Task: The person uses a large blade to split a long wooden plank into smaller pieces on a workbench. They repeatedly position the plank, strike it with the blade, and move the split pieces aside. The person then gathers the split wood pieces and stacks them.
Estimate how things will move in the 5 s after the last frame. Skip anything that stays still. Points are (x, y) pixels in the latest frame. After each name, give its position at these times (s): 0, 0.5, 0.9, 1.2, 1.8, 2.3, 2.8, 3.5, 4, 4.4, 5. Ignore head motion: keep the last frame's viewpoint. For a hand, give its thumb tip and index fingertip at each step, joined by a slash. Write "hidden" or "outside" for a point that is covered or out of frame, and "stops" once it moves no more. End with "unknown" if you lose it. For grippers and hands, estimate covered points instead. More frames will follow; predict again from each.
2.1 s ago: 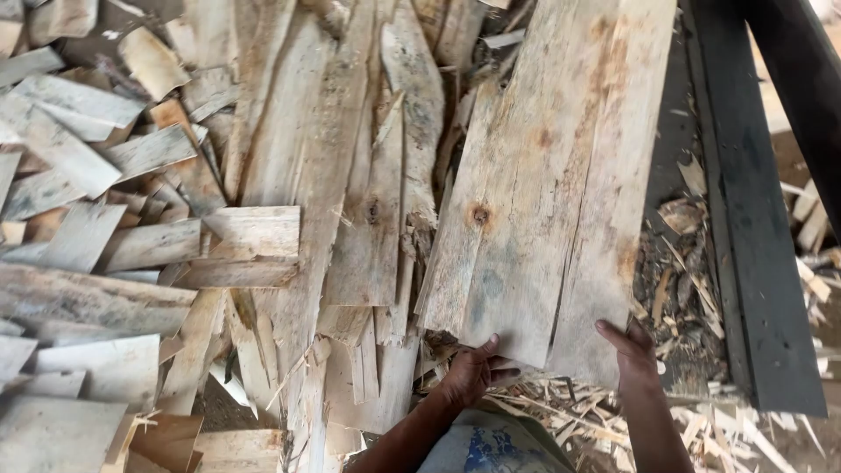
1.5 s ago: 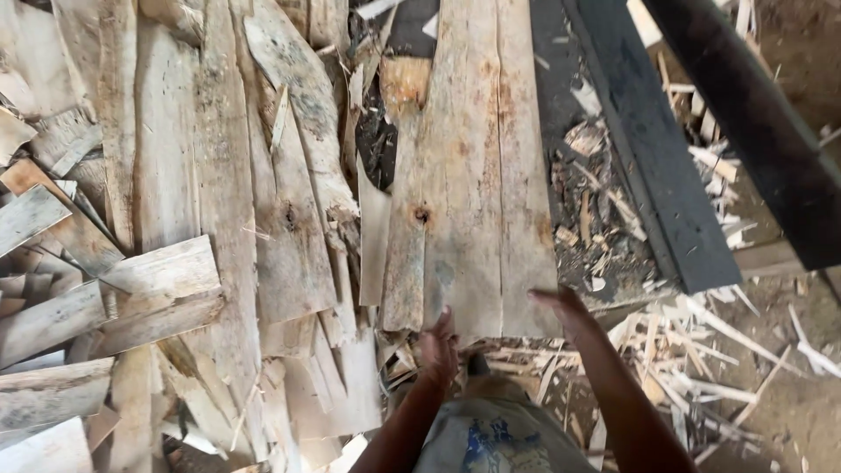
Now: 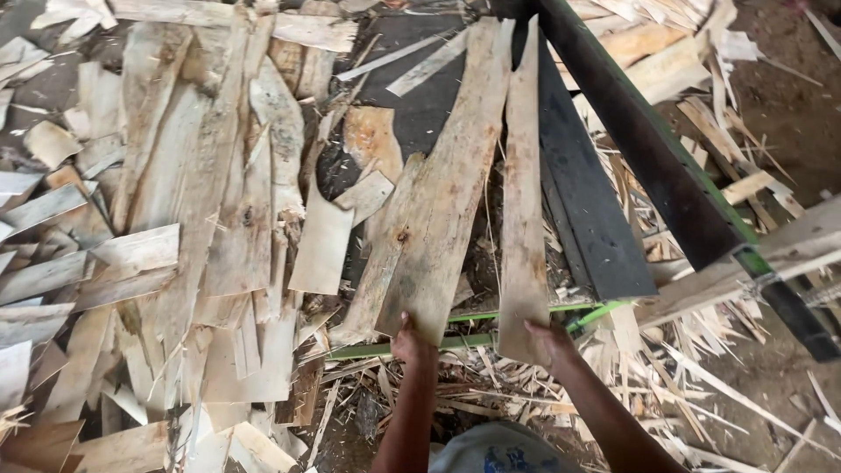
wide wood veneer sheet with a knot: (440, 197) (427, 217) (405, 208) (387, 200) (414, 198) (435, 236) (456, 213) stops
narrow wood veneer strip: (523, 204) (529, 152) (549, 64) (516, 147) (530, 156) (513, 174) (527, 192) (566, 168) (534, 195) (540, 187) (536, 186)
long green lever blade with black handle: (650, 158) (650, 158) (650, 158) (650, 158) (650, 158) (650, 158) (650, 158) (650, 158) (659, 142) (637, 146) (619, 150)
left hand: (402, 317)/(409, 313) (387, 359)/(398, 368) unknown
right hand: (523, 324)/(519, 317) (511, 252)/(510, 253) (523, 162)/(522, 163) (509, 255)/(508, 255) (544, 260)/(551, 256) (549, 260)/(539, 257) (578, 303)/(579, 279) (632, 317)/(625, 288) (744, 298)/(693, 295) (699, 329)/(686, 306) (687, 321)/(685, 307)

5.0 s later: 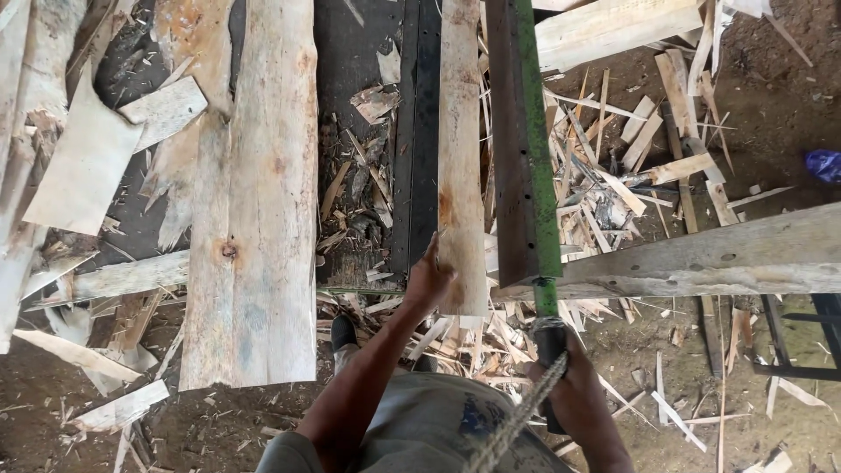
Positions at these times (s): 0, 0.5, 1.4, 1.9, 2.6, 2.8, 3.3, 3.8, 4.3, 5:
narrow wood veneer strip: (460, 131) (459, 139) (460, 153) (451, 144) (443, 133) (434, 150) (357, 194) (359, 189) (210, 223) (226, 146)
long green lever blade with black handle: (523, 131) (506, 139) (516, 162) (497, 153) (510, 138) (524, 140) (506, 139) (516, 136) (528, 138) (533, 148)
left hand: (448, 270)/(432, 230) (445, 265)/(431, 230) (445, 257)/(429, 223) (443, 256)/(428, 218) (429, 267)/(417, 237) (412, 293)/(403, 264) (288, 345)/(277, 319) (346, 238)/(359, 235) (165, 252)/(174, 242) (140, 137)/(130, 144)
right hand: (529, 362)/(541, 341) (506, 354)/(517, 336) (514, 368)/(535, 338) (487, 358)/(502, 344) (501, 362)/(519, 341) (512, 360)/(534, 337) (503, 358)/(521, 344) (509, 359)/(530, 348) (520, 360)/(538, 347) (546, 353)/(542, 352)

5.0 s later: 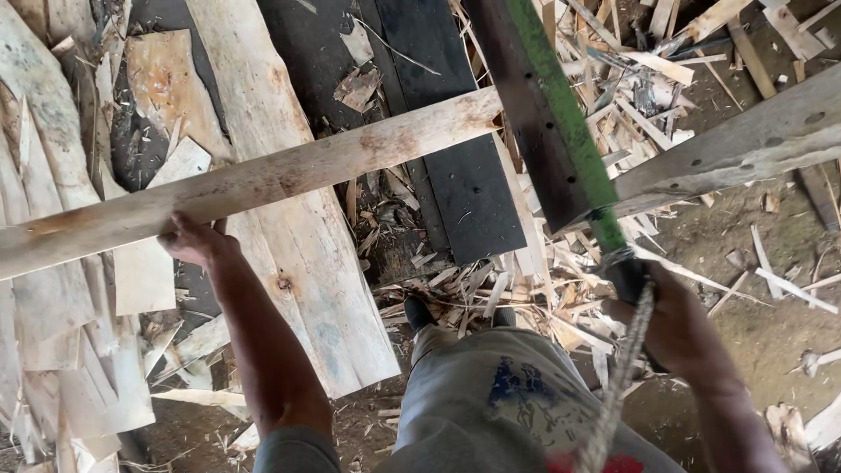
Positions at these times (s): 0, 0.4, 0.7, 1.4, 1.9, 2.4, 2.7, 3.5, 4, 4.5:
wide wood veneer sheet with a knot: (282, 191) (282, 191) (282, 191) (282, 191) (282, 191) (190, 240) (243, 236) (358, 222) (462, 186) (436, 160)
narrow wood veneer strip: (243, 187) (234, 213) (232, 210) (305, 243) (67, 319) outside outside outside outside hidden
long green lever blade with black handle: (536, 85) (516, 78) (539, 83) (549, 47) (549, 47) (549, 47) (549, 47) (549, 47) (549, 47) (537, 37)
left hand: (167, 213)/(161, 221) (189, 239)/(195, 243) (188, 235)/(193, 235) (182, 296)/(179, 293) outside (285, 356)/(292, 341) (300, 333)/(307, 323) (373, 325)/(375, 311) (449, 315)/(441, 299) (436, 298)/(418, 277)
right hand: (614, 292)/(610, 291) (575, 297)/(584, 276) (596, 298)/(606, 291) unknown

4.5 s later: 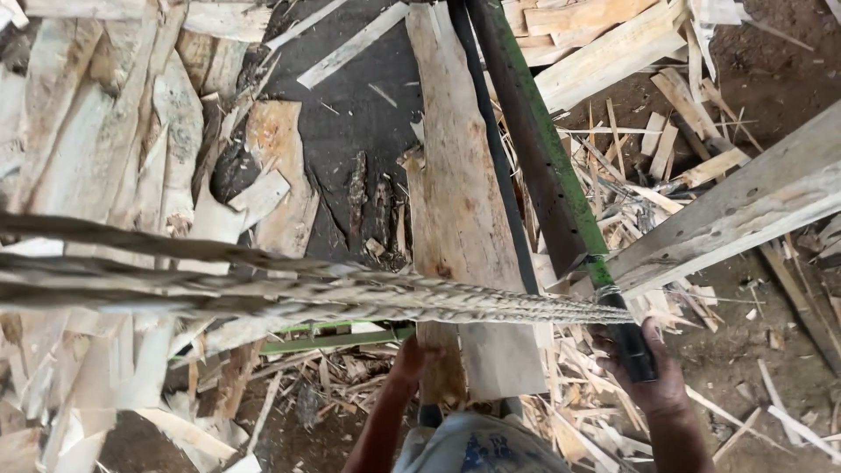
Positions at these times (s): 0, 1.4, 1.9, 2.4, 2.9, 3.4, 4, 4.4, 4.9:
wide wood veneer sheet with a knot: (463, 204) (464, 159) (460, 168) (463, 179) (463, 174) (460, 176) (477, 152) stops
long green lever blade with black handle: (539, 145) (526, 147) (521, 154) (518, 172) (521, 157) (518, 174) (527, 171) (545, 154) (511, 170)
left hand: (444, 345)/(428, 331) (452, 274)/(445, 261) (449, 279)/(444, 265) (451, 283)/(444, 270) (449, 284)/(437, 270) (453, 276)/(437, 265) (458, 253)/(444, 237) (661, 294)/(668, 270) (581, 311)/(584, 296)
right hand: (634, 333)/(613, 317) (591, 330)/(593, 291) (590, 330)/(592, 298) (572, 342)/(579, 312) (581, 330)/(588, 298) (572, 342)/(581, 316) (585, 338)/(593, 312) (616, 328)/(615, 316) (558, 355)/(560, 352)

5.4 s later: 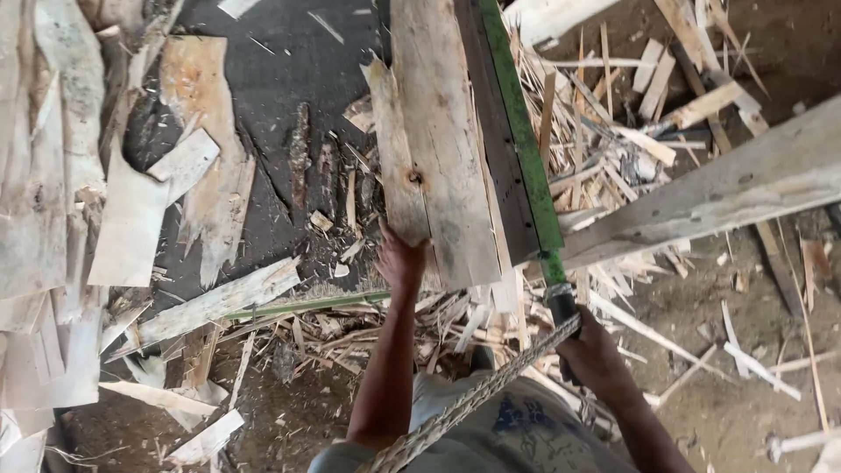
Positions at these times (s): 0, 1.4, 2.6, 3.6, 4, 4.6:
wide wood veneer sheet with a knot: (436, 125) (409, 211) (385, 200) (356, 237) (345, 266) (352, 275)
long green lever blade with black handle: (509, 125) (485, 133) (496, 112) (488, 143) (503, 126) (503, 126)
left hand: (431, 238)/(378, 215) (380, 368)/(372, 364) (342, 420)/(339, 413) (390, 337)/(386, 293) (359, 403)/(360, 356) (362, 434)/(360, 398)
right hand: (544, 327)/(555, 313) (524, 331)/(541, 314) (557, 307)/(562, 303) (576, 332)/(556, 320) (516, 278)/(514, 272) (414, 207)/(425, 195)

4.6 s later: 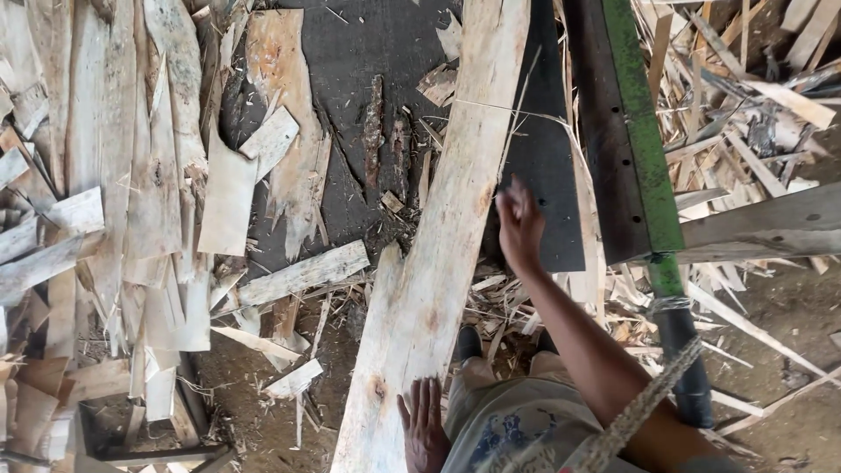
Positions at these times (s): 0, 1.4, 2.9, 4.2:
wide wood veneer sheet with a knot: (434, 269) (419, 167) (528, 159) (517, 169)
long green lever blade with black handle: (624, 118) (624, 118) (624, 118) (595, 108)
left hand: (430, 412)/(430, 379) (400, 290)/(387, 243) (482, 307)/(479, 273) (499, 317)/(476, 276)
right hand: (503, 196)/(515, 182) (604, 390)/(616, 383) (593, 357)/(587, 355) (627, 378)/(633, 339)

